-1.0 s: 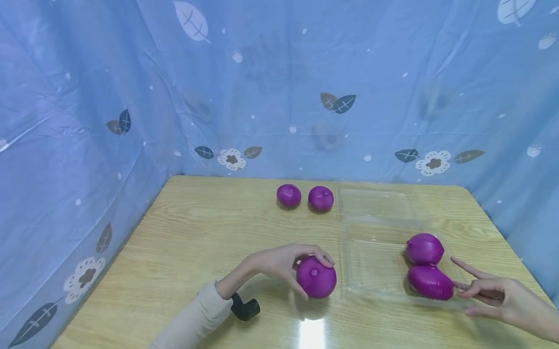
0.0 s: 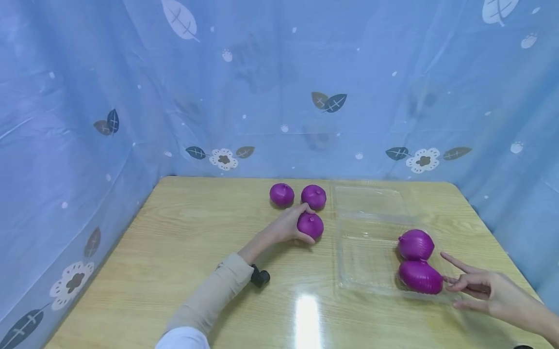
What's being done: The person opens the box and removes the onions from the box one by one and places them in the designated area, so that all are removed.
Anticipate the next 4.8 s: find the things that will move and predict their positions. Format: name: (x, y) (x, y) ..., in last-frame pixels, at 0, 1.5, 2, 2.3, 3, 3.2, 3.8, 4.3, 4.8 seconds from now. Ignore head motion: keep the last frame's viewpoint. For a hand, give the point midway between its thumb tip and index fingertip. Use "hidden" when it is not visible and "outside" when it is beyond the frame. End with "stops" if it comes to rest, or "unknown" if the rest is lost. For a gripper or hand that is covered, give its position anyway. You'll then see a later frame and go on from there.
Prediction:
left hand: (316, 230) (314, 226) (311, 225) (304, 222) (310, 255) (329, 271) (405, 277) (412, 258) (424, 241)

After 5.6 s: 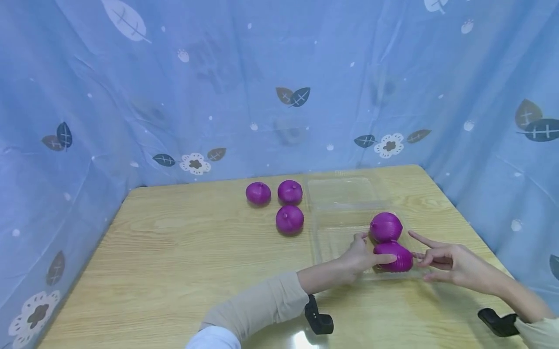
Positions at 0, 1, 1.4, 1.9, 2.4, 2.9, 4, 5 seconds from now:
purple onion: (393, 257) (386, 255) (381, 250) (370, 249) (340, 245) (311, 246) (250, 222) (256, 226)
left hand: (386, 248) (393, 252) (394, 256) (387, 253) (355, 248) (325, 249) (255, 225) (261, 229)

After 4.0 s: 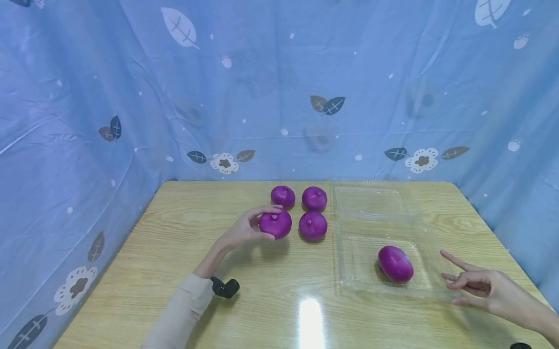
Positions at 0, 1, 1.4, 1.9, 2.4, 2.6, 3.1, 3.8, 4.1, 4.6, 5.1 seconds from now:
left hand: (280, 227) (285, 231) (284, 227) (285, 226) (291, 216) (325, 226) (392, 254) (405, 269) stops

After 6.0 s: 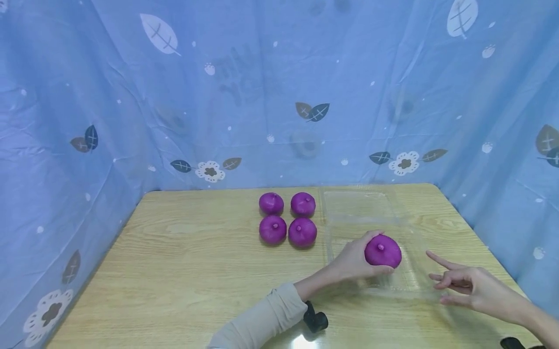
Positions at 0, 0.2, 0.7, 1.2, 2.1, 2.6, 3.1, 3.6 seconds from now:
purple onion: (383, 253) (376, 253) (344, 250) (301, 253) (245, 231) (237, 208) (241, 207) hidden
left hand: (392, 253) (387, 254) (358, 253) (314, 253) (251, 233) (244, 209) (247, 205) unknown

